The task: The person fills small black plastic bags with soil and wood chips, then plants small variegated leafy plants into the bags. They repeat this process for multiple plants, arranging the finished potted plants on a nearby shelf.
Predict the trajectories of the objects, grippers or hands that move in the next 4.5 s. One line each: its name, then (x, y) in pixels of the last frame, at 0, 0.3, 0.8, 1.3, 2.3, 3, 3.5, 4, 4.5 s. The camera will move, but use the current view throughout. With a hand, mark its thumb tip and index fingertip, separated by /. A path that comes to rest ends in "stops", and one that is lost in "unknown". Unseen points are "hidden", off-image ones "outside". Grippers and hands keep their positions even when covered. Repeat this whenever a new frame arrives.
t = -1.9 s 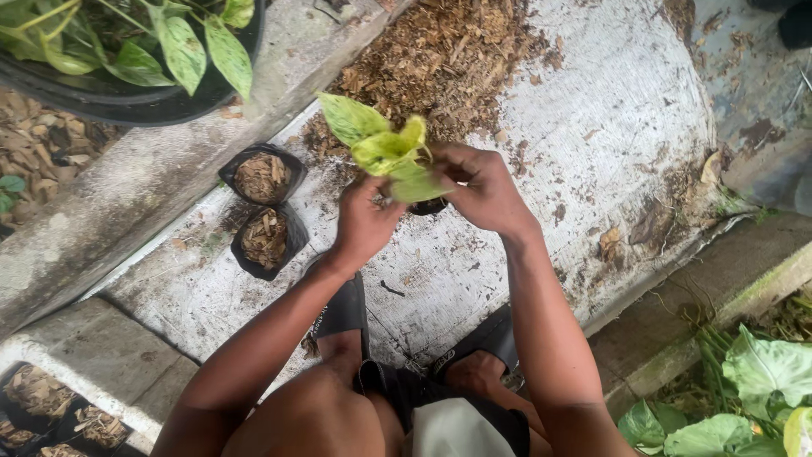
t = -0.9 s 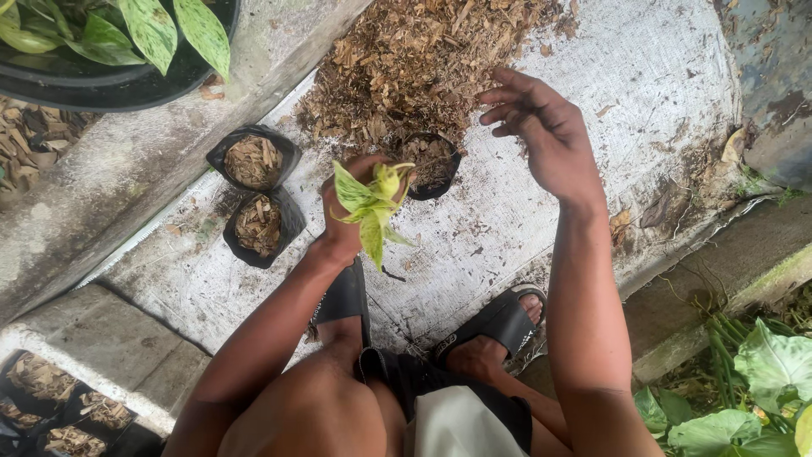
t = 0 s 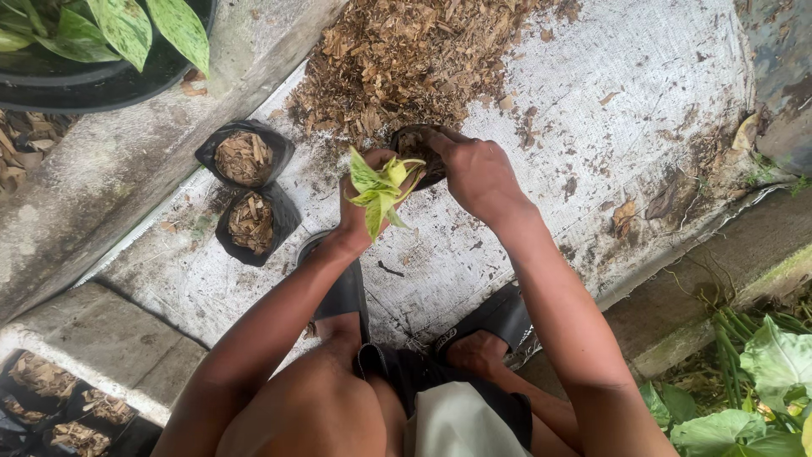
variegated leafy plant cutting: (381, 188) (397, 206) (393, 200) (397, 203) (407, 198) (402, 152) (410, 169) (429, 156) (423, 148)
small black plastic planting bag: (419, 155) (419, 156) (419, 156) (419, 156) (417, 150) (437, 154) stops
left hand: (389, 171)/(401, 160) (418, 185)/(407, 173) (413, 189)/(407, 171) (418, 184)/(410, 168) (422, 187)/(412, 171) (412, 147)/(412, 136) (421, 171)/(400, 142) (425, 146)/(428, 147) (418, 145)/(420, 148)
right hand: (455, 159)/(427, 132) (447, 132)/(434, 114) (418, 63)/(385, 36) (491, 44)/(481, 17) (437, 167)/(427, 155) (438, 181)/(437, 174) (462, 152)/(469, 135) (462, 126)/(453, 123) (497, 102)/(502, 73)

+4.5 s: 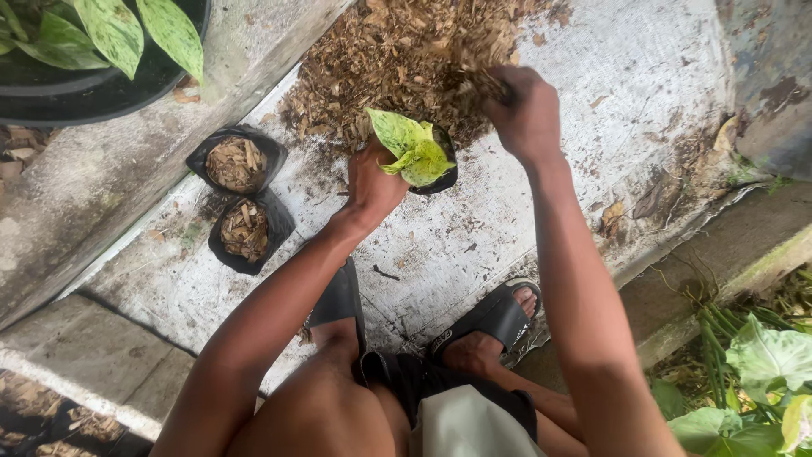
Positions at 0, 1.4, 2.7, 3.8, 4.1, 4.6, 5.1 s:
variegated leafy plant cutting: (412, 150) (421, 174) (408, 187) (423, 192) (426, 191) (425, 193) (424, 165)
small black plastic planting bag: (430, 163) (430, 163) (430, 163) (430, 163) (412, 149) stops
left hand: (408, 147)/(410, 150) (407, 156)/(412, 147) (410, 163)/(388, 122) (399, 169)/(406, 176) (399, 170)/(412, 167) (411, 168)/(408, 169) (422, 164)/(418, 155)
right hand: (486, 103)/(490, 73) (481, 130)/(460, 72) (442, 164)/(435, 154) (448, 150)/(437, 119) (443, 154)/(428, 146) (454, 133)/(448, 119) (450, 151)/(444, 143)

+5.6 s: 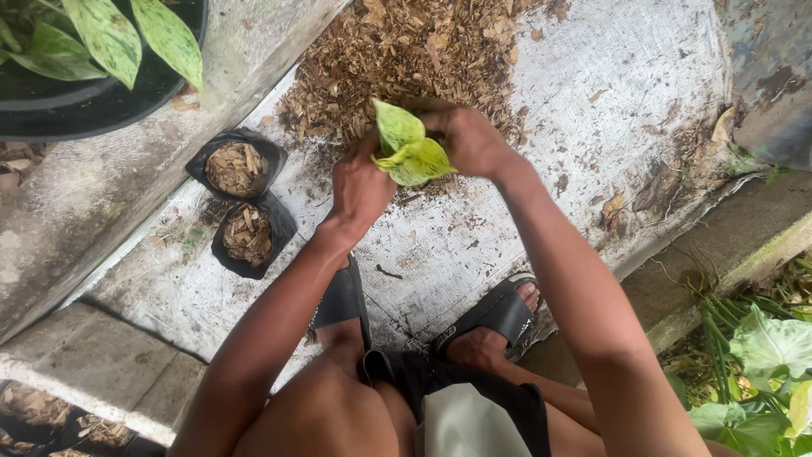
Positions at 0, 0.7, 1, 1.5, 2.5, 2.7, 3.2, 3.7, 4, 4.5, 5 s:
variegated leafy plant cutting: (406, 149) (404, 123) (400, 125) (411, 141) (400, 167) (414, 171) (409, 152) (412, 158) (414, 160) (415, 170) (401, 154)
small black plastic planting bag: (419, 146) (406, 152) (406, 154) (405, 159) (408, 165) (413, 160) (409, 171) (411, 178) (408, 176) (407, 170) (395, 163)
left hand: (392, 155)/(397, 141) (408, 153)/(395, 134) (378, 152)/(385, 123) (402, 160)/(397, 137) (404, 177)/(390, 144) (408, 164)/(398, 142) (408, 178)/(392, 138) (381, 191)/(396, 183) (382, 188)/(393, 181) (414, 194)/(396, 162) (413, 186)/(359, 140)
right hand: (428, 151)/(408, 139) (461, 153)/(465, 131) (419, 185)/(436, 165) (422, 177)/(427, 159) (425, 178)/(430, 151) (421, 170)/(419, 152) (450, 176)/(449, 173) (419, 193)/(431, 194) (415, 195)/(420, 190) (425, 203)/(431, 192) (467, 182)/(500, 137)

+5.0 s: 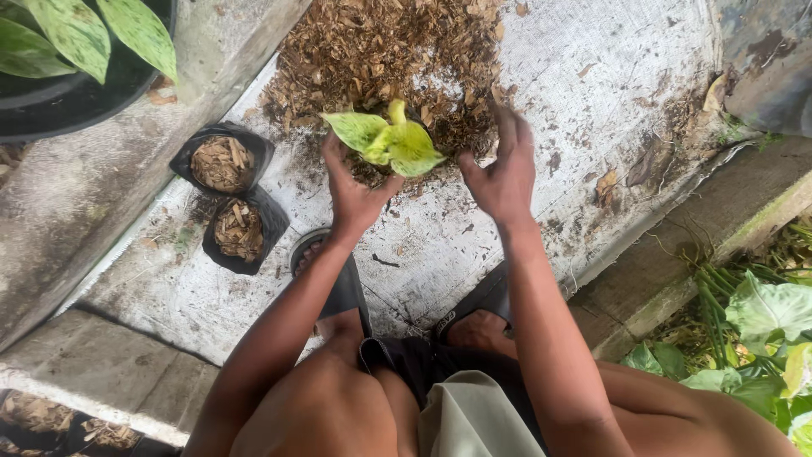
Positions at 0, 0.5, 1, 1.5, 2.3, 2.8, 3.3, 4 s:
variegated leafy plant cutting: (390, 141) (423, 168) (428, 188) (422, 180) (405, 163) (415, 168) (405, 157) (431, 156)
small black plastic planting bag: (384, 150) (406, 156) (394, 141) (386, 135) (390, 135) (395, 132) (399, 134) (406, 152)
left hand: (404, 172)/(347, 129) (423, 186)/(408, 141) (424, 191)/(406, 154) (420, 182)/(397, 142) (390, 174)/(378, 127) (363, 162)/(388, 116) (373, 147)/(388, 118) (380, 145)/(388, 140)
right hand: (458, 166)/(488, 119) (438, 156)/(431, 138) (416, 144)/(390, 110) (392, 125)/(384, 121) (419, 134)/(416, 129) (418, 122)/(409, 112) (428, 127)/(428, 93) (412, 153)/(422, 139)

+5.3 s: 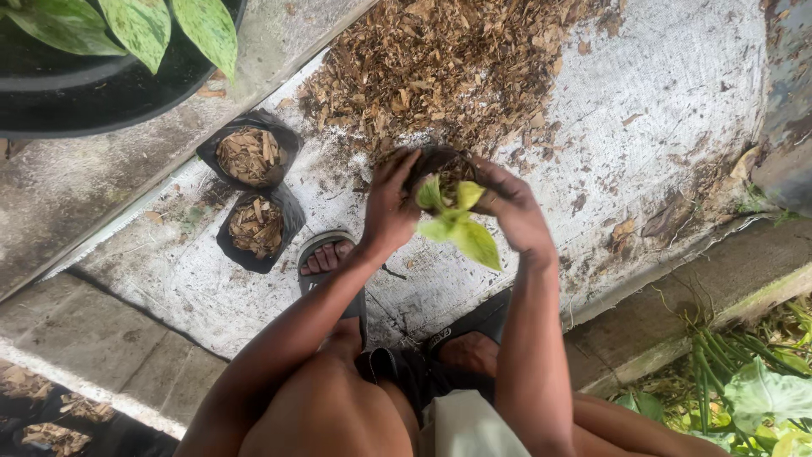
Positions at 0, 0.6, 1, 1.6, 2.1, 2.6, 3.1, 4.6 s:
variegated leafy plant cutting: (455, 218) (442, 201) (422, 224) (428, 222) (420, 221) (421, 226) (417, 225) (470, 225)
small black plastic planting bag: (440, 180) (426, 211) (420, 217) (423, 198) (417, 196) (402, 185) (402, 188) (462, 204)
left hand: (430, 180)/(416, 149) (419, 202)/(408, 176) (410, 207)/(412, 192) (426, 212)/(394, 164) (420, 203)/(405, 155) (428, 212)/(419, 180) (428, 215)/(414, 179) (406, 172)/(411, 140)
right hand: (465, 187)/(464, 150) (427, 175)/(432, 160) (420, 201)/(438, 162) (475, 179)/(494, 130) (447, 151)/(436, 106) (449, 178)/(433, 159) (424, 170)/(401, 152) (441, 184)/(452, 183)

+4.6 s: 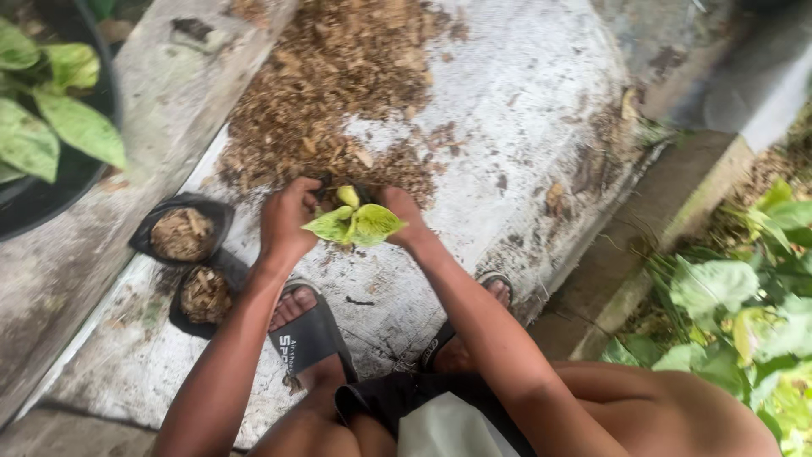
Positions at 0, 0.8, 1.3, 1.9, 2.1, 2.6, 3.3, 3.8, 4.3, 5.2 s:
variegated leafy plant cutting: (353, 220) outside outside outside outside outside outside outside hidden hidden
small black plastic planting bag: (345, 207) outside outside outside outside outside outside outside hidden hidden
small black plastic bag of wood chips: (206, 296) (206, 296) (206, 296) (206, 296) (206, 296) (206, 296) (206, 296) (206, 296) (206, 296) (137, 329)
left hand: (325, 208)/(320, 180) (603, 13)/(613, 46) (621, 40)/(605, 28) (556, 152)/(555, 68) (549, 152)/(547, 74) (563, 149)/(559, 70) (434, 165)/(477, 161) (345, 198)/(257, 135) (303, 169)/(244, 115) (129, 340)/(104, 316)
right hand: (369, 212)/(380, 209) (727, 74)/(679, 59) (686, 78)/(648, 94) (754, 59)/(742, 47) (774, 7)/(752, 8) (707, 42)/(695, 55) (420, 138)/(470, 137) (426, 65)/(471, 72) (362, 76)/(385, 44) (148, 341)/(169, 286)

